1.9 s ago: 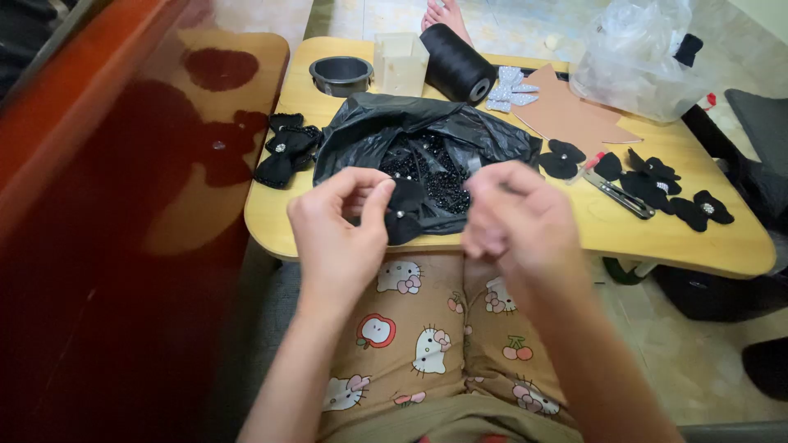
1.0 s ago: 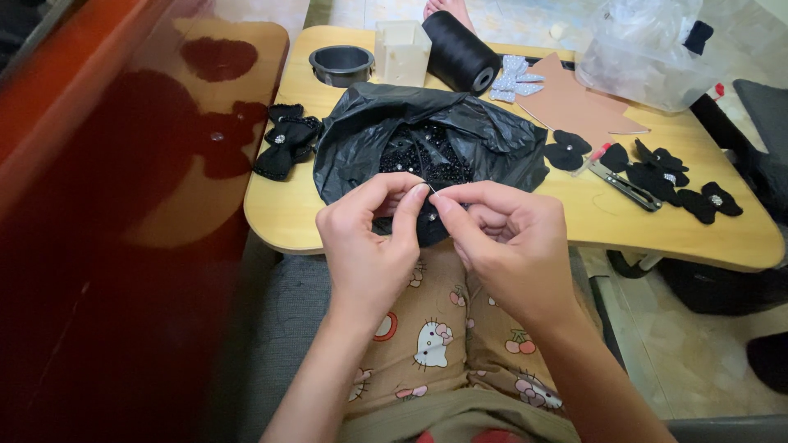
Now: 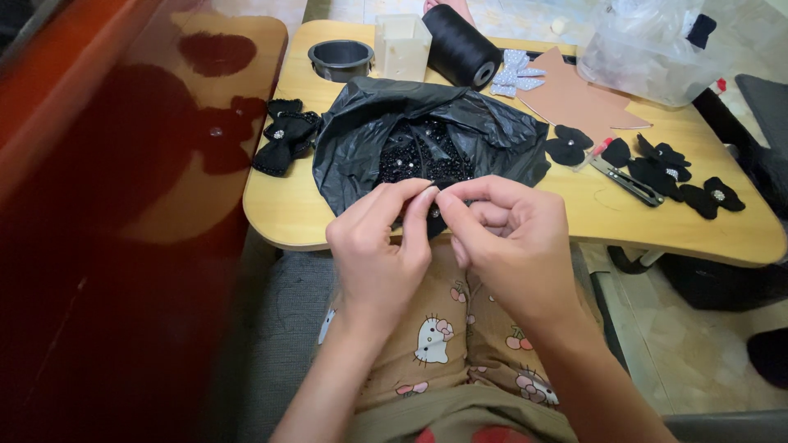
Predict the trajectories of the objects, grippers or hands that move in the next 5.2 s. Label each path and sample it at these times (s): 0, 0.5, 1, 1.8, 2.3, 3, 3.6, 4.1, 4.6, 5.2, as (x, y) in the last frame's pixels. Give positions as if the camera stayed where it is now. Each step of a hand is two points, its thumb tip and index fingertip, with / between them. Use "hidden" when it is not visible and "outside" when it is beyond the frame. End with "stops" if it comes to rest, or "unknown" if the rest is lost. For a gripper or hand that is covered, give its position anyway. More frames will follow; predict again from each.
black fabric bow with rhinestone: (435, 215) (453, 229) (429, 241) (376, 232) (438, 275) (436, 289) (447, 261) (444, 231) stops
sewing needle with thread: (437, 191) (470, 218) (638, 139) (710, 166) (470, 227) (457, 244) (474, 222) (472, 209) (471, 203) (476, 209)
left hand: (422, 197)/(427, 188) (453, 213)/(463, 199) (430, 219)/(440, 209) (370, 205)/(374, 205) (442, 249)/(450, 244) (446, 257)/(446, 264) (469, 239)/(466, 224) (460, 211)/(461, 209) stops
right hand: (447, 206)/(443, 208) (470, 191)/(461, 195) (648, 137)/(634, 145) (709, 162)/(702, 179) (495, 223)/(477, 231) (464, 250)/(464, 264) (476, 224)/(476, 241) (476, 212)/(474, 226) (480, 212)/(476, 227) (495, 200)/(477, 205)

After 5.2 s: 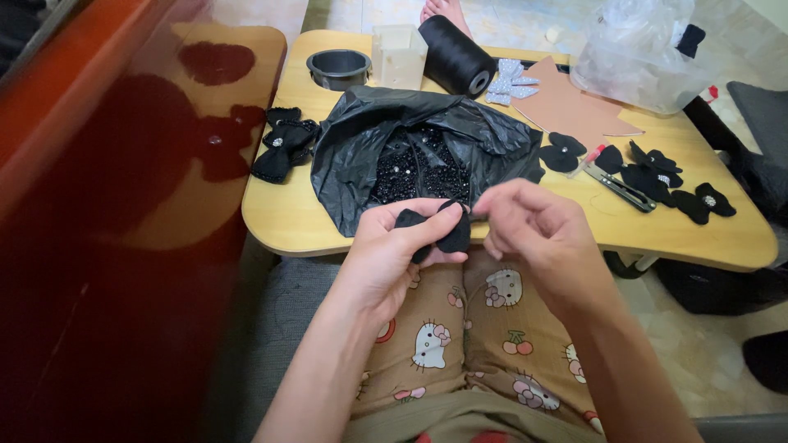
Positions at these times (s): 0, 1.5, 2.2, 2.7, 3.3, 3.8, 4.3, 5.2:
black fabric bow with rhinestone: (438, 233) (443, 239) (444, 240) (444, 239) (441, 239) (368, 220) (347, 223) (377, 216)
sewing needle with thread: (472, 212) (476, 213) (474, 215) (470, 211) (460, 208) (611, 145) (703, 159) (623, 175)
left hand: (455, 209)/(456, 209) (466, 218)/(468, 215) (468, 218)/(467, 215) (464, 217)/(465, 214) (463, 217)/(463, 214) (389, 217)/(389, 216) (370, 215)/(370, 217) (378, 187)/(393, 185)
right hand: (490, 203)/(473, 208) (486, 210)/(484, 207) (478, 215)/(477, 209) (473, 216)/(468, 204) (455, 226)/(463, 200) (621, 157)/(607, 157) (706, 164)/(695, 168) (630, 171)/(614, 182)

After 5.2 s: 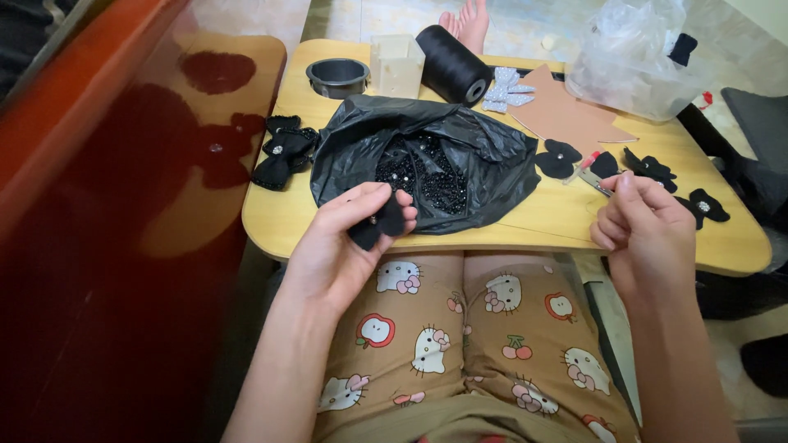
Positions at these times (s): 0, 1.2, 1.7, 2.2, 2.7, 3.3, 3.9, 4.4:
black fabric bow with rhinestone: (376, 221) (407, 245) (409, 247) (411, 247) (414, 253) (412, 239) (349, 189) (337, 205)
sewing needle with thread: (619, 180) (450, 215) (448, 217) (447, 221) (448, 230) (436, 210) (597, 145) (542, 195)
left hand: (377, 192)/(392, 191) (428, 219)/(435, 222) (433, 220)/(439, 226) (433, 223)/(440, 228) (435, 230)/(441, 237) (428, 215)/(434, 219) (354, 170)/(354, 163) (326, 171)/(328, 166)
right hand: (626, 176)/(611, 187) (462, 205)/(458, 203) (459, 207)/(454, 207) (458, 210)/(453, 209) (459, 215)/(454, 220) (431, 245)/(437, 204) (594, 160)/(578, 161) (558, 193)/(543, 202)

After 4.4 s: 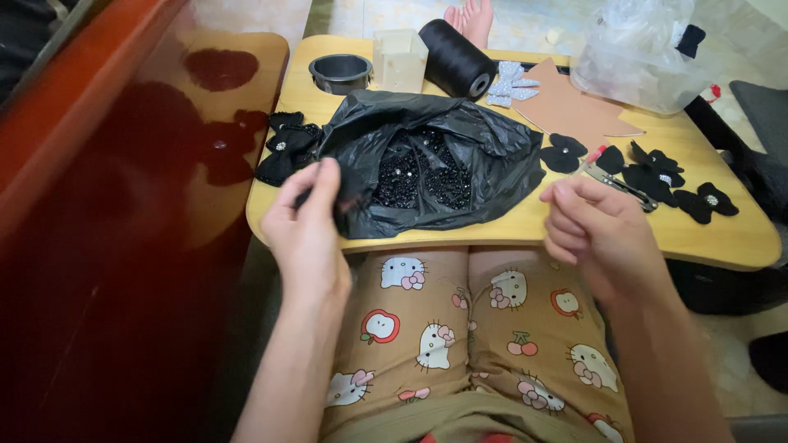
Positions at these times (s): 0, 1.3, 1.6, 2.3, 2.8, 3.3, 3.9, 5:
black fabric bow with rhinestone: (339, 203) (459, 241) (451, 241) (369, 219) (384, 231) (446, 248) (455, 251) (377, 223)
sewing needle with thread: (545, 193) (466, 202) (466, 205) (605, 180) (607, 180) (457, 215) (465, 215) (583, 184)
left hand: (328, 169)/(330, 164) (457, 207)/(455, 202) (447, 211)/(448, 207) (360, 186)/(362, 194) (382, 200)/(384, 201) (444, 216)/(450, 216) (451, 222)/(454, 222) (373, 194)/(374, 194)
right hand: (562, 190)/(546, 200) (472, 204)/(470, 206) (471, 212)/(474, 200) (620, 176)/(610, 178) (624, 175)/(613, 174) (465, 222)/(463, 220) (476, 219)/(469, 222) (595, 180)/(587, 190)

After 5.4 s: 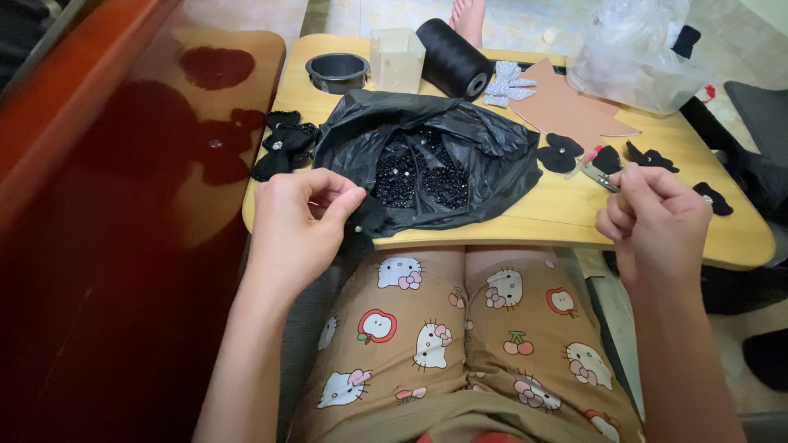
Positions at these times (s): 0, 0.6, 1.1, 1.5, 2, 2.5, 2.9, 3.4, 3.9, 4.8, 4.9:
black fabric bow with rhinestone: (358, 228) (390, 344) (388, 325) stops
sewing needle with thread: (612, 177) (611, 184) (483, 183) (443, 185) (439, 196) (437, 198) (438, 198) (437, 202) (443, 185) (432, 197) (431, 198)
left hand: (354, 197)/(354, 200) (409, 329)/(379, 333) (407, 210)/(411, 213) (432, 211)/(429, 205) (428, 211)/(429, 209) stops
right hand: (629, 169)/(620, 182) (626, 178)/(615, 194) (496, 187)/(491, 181) (459, 199)/(456, 190) (459, 213)/(453, 202) (456, 210)/(450, 199) (457, 212)/(452, 202) (457, 212)/(450, 202) (458, 198)/(453, 189) (450, 203)/(445, 193) (448, 203)/(443, 192)

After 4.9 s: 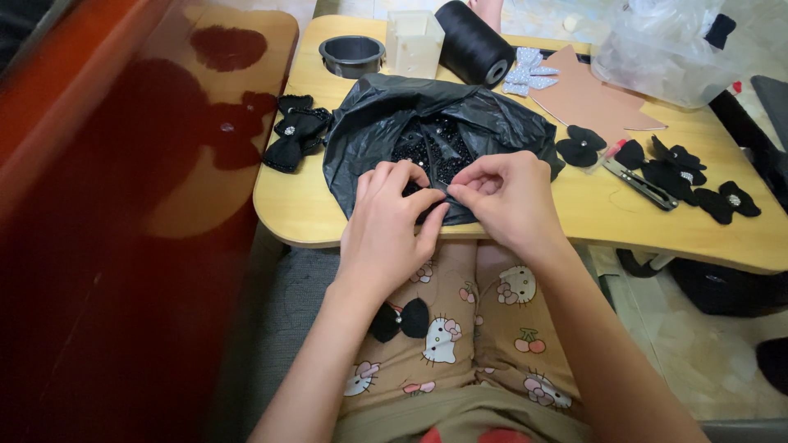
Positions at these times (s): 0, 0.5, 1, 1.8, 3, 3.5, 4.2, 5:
black fabric bow with rhinestone: (399, 320) (399, 320) (399, 320) (399, 320) (399, 320) (399, 320) (410, 270) (461, 224)
sewing needle with thread: (443, 188) (459, 178) (458, 179) (458, 173) (486, 160) (493, 158) (692, 125) hidden
left hand: (441, 208)/(438, 204) (440, 207)/(437, 201) (440, 206)/(437, 202) (440, 206)/(438, 202) (443, 204)/(439, 200) (491, 165)/(498, 159) (482, 198)/(487, 207) (462, 201)/(466, 209)
right hand: (461, 194)/(456, 183) (478, 192)/(472, 185) (476, 189)/(471, 184) (472, 182)/(454, 167) (490, 161)/(485, 156) (495, 157)/(487, 164) (697, 128)/(682, 132) (563, 163)/(557, 149)

